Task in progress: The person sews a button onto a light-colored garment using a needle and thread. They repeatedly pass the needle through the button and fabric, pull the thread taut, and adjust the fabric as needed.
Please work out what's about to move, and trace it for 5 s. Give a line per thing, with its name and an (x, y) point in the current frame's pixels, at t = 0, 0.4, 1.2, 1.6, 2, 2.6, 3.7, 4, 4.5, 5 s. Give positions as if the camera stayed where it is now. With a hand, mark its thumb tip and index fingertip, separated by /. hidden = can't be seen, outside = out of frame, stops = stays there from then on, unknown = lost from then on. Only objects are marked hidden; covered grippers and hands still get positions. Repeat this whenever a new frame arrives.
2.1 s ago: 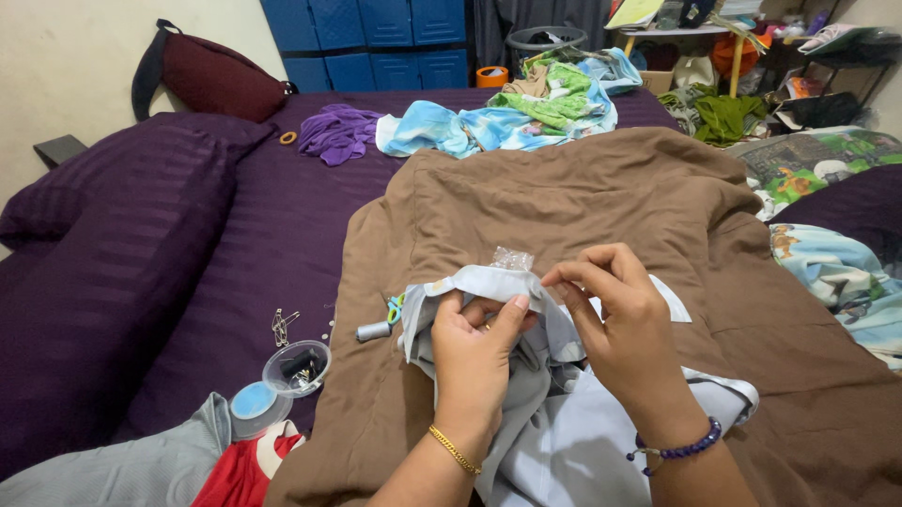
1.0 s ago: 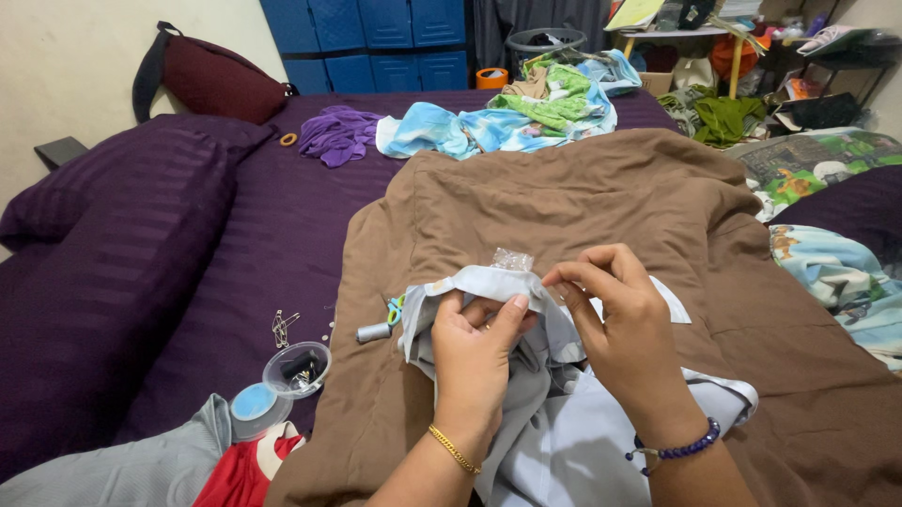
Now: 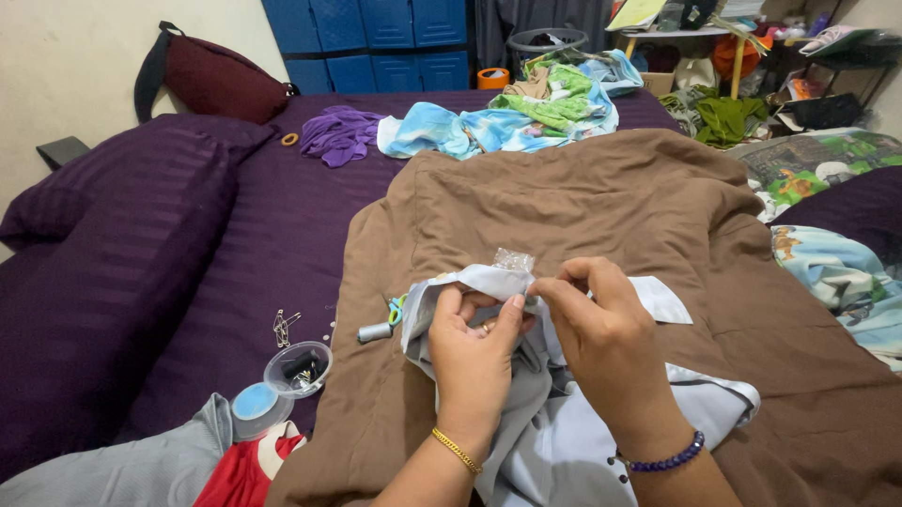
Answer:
sewing needle with thread: (531, 296) hidden hidden hidden hidden hidden (529, 314) (530, 304) (526, 307) (523, 310)
small gray button: hidden hidden (510, 281) (513, 289) (508, 289) (511, 280) (523, 269) stops
left hand: (517, 297)/(497, 280) (512, 298)/(492, 278) (486, 296)/(476, 283) (495, 303)/(480, 288) (472, 289)/(466, 285) (482, 285)/(474, 283) (490, 274)/(486, 273) stops
right hand: (551, 300)/(542, 282) (535, 302)/(527, 279) (520, 307)/(513, 291) (513, 308)/(520, 300) (533, 329)/(532, 321) (620, 297)/(619, 290) (528, 327)/(541, 307) (530, 315)/(543, 299) (541, 381)/(546, 372) (524, 317)/(530, 306)

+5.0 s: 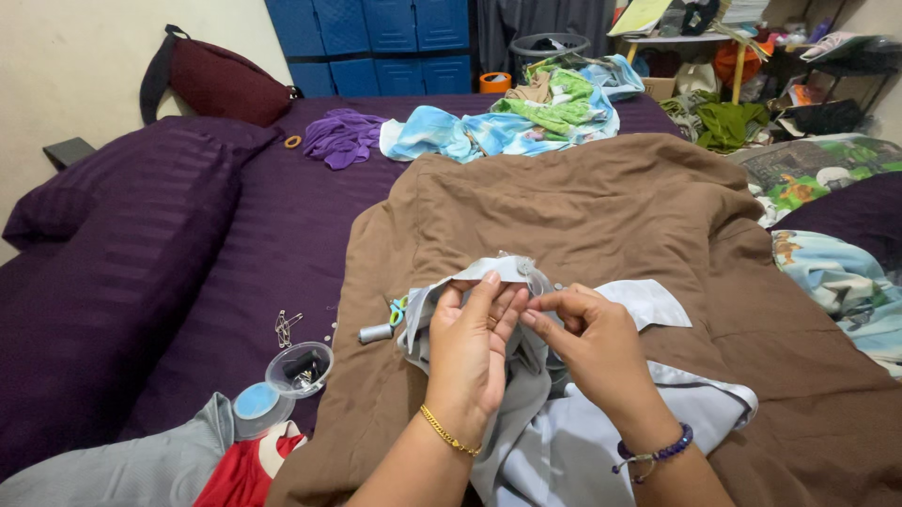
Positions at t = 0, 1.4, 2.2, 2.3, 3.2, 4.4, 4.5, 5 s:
sewing needle with thread: (524, 310) hidden (541, 314) (540, 314) hidden (543, 311) (550, 314) (544, 309)
small gray button: (524, 268) (532, 284) (532, 311) (523, 312) hidden hidden hidden hidden
left hand: (489, 275)/(486, 274) (499, 284)/(496, 283) (514, 317)/(521, 325) (519, 320)/(529, 333) (480, 279)/(482, 286) (518, 306)/(520, 309) (518, 309)/(522, 312) (508, 290)/(507, 292)
right hand: (526, 317)/(532, 306) (533, 311)/(538, 268) (552, 323)/(553, 328) (552, 322)/(552, 330) (637, 281)/(618, 259) (539, 312)/(536, 291) (539, 308)/(541, 293) (566, 343)/(540, 311)

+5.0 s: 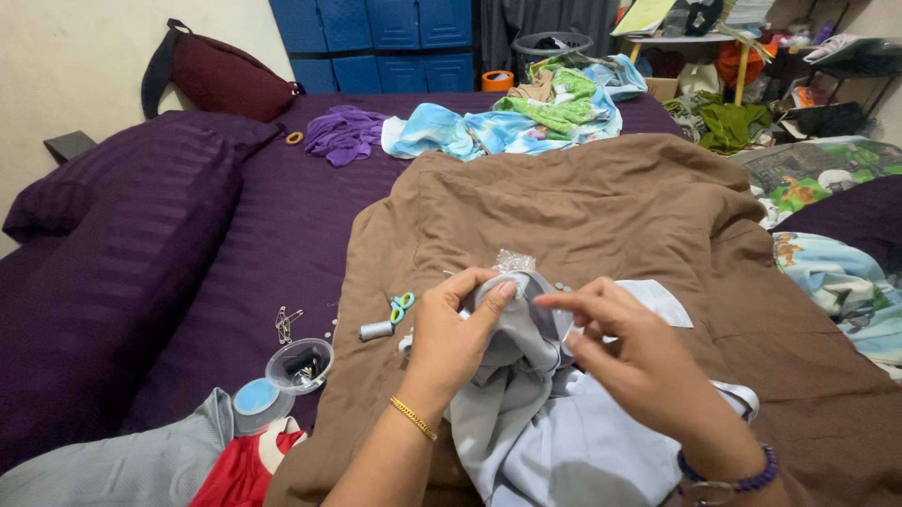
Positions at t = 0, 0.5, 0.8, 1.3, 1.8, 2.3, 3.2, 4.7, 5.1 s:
thin white stick: (448, 273) (462, 267) (464, 266) (474, 260) (476, 260) (436, 252) (516, 281) (513, 287) (525, 280)
left hand: (512, 287)/(510, 289) (516, 288)/(517, 287) (519, 288)/(515, 287) (520, 290)/(516, 288) (521, 290)/(515, 286) (515, 300)/(520, 282) (503, 314)/(519, 283) (513, 311)/(514, 270) (517, 308)/(522, 280)
right hand: (569, 340)/(543, 309) (550, 316)/(544, 277) (545, 312)/(542, 286) (543, 313)/(539, 285) (544, 313)/(539, 286) (537, 312)/(538, 293) (533, 312)/(530, 298) stops

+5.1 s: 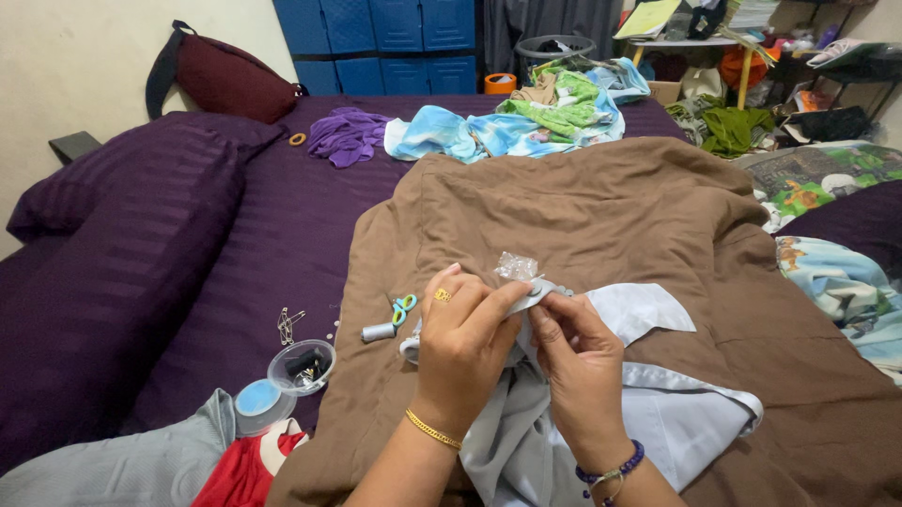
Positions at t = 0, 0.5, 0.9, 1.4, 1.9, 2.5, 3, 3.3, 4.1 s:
small gray button: (536, 290) (535, 291) (532, 292) (520, 282) (516, 278) (522, 297) hidden hidden (514, 284)
thin white stick: (527, 283) (520, 285) (521, 285) hidden hidden (499, 287) (482, 298) (482, 298) (503, 262)
left hand: (520, 311)/(524, 283) (518, 311)/(525, 286) (518, 312)/(517, 291) (508, 308)/(504, 278) (503, 308)/(503, 276) (493, 312)/(482, 297) (510, 301)/(500, 291) (509, 301)/(499, 292) (494, 290)/(488, 288)
right hand: (537, 313)/(532, 301) (535, 314)/(533, 301) (534, 316)/(532, 299) (531, 319)/(525, 296) (529, 319)/(527, 289) (569, 295)/(555, 281) (540, 301)/(525, 286) (543, 305)/(525, 288) (534, 313)/(533, 284)

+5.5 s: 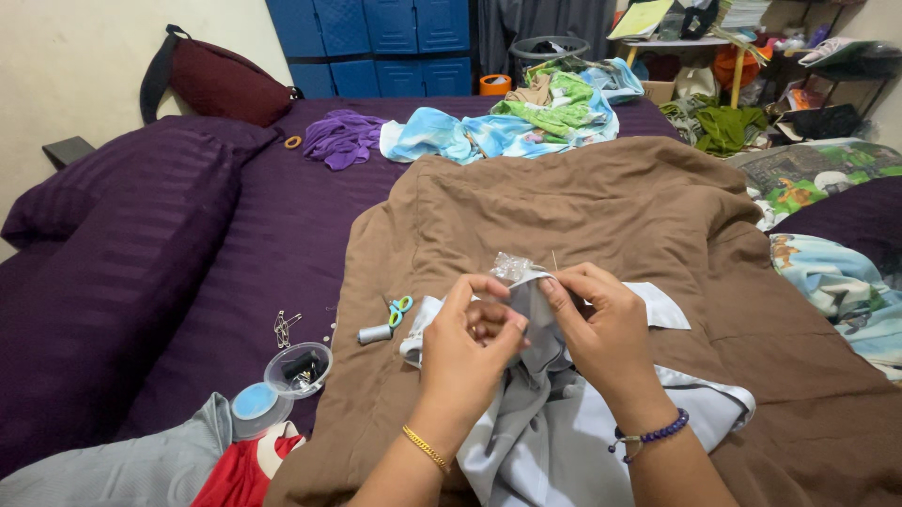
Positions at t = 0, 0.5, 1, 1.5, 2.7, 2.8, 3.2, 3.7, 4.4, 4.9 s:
sewing needle with thread: (554, 261) (556, 261) (555, 261) (556, 263) (548, 296) (543, 302) (529, 306) hidden hidden hidden
small gray button: hidden (535, 273) (531, 282) (537, 283) hidden hidden hidden hidden (523, 286) (527, 289)
left hand: (525, 319)/(507, 295) (520, 307)/(517, 300) (537, 329)/(531, 316) (522, 314)/(526, 271) (507, 296)/(507, 292) (508, 297)/(505, 291) (507, 294)/(507, 289) (513, 297)/(510, 285) (504, 316)/(516, 279) (508, 312)/(512, 282)
right hand: (545, 283)/(544, 280) (545, 285)/(542, 279) (546, 288)/(539, 277) (547, 295)/(538, 285) (561, 302)/(565, 268) (554, 305)/(542, 296) (537, 321)/(531, 299) (539, 315)/(536, 296) (534, 317)/(528, 299) (533, 318)/(528, 300)

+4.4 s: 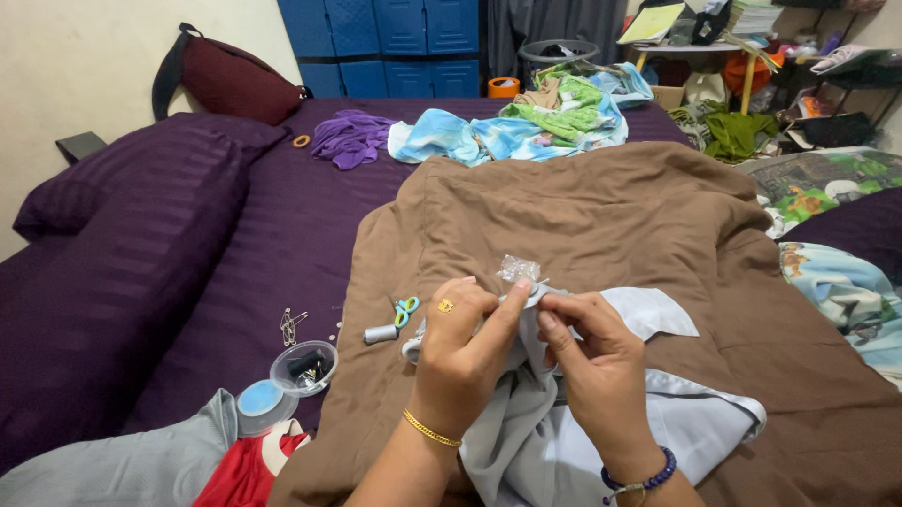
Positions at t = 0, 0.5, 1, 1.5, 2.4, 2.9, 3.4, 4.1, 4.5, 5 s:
thin white stick: (540, 283) (540, 283) (510, 297) (514, 298) (520, 300) (523, 290) (524, 292) (524, 294) (517, 308) (540, 312)
left hand: (513, 318)/(526, 281) (517, 315)/(522, 284) (511, 306)/(509, 295) (510, 304)/(514, 302) (516, 313)/(516, 291) (516, 331)/(526, 298) (512, 331)/(528, 299) (520, 331)/(527, 302) (510, 334)/(529, 313) (507, 329)/(521, 310)
right hand: (542, 319)/(537, 301) (542, 320)/(536, 302) (548, 315)/(535, 298) (540, 326)/(528, 296) (544, 319)/(538, 301) (543, 322)/(538, 303) (543, 322)/(535, 306) (543, 319)/(535, 305) (557, 316)/(539, 308) (737, 258)/(728, 256)

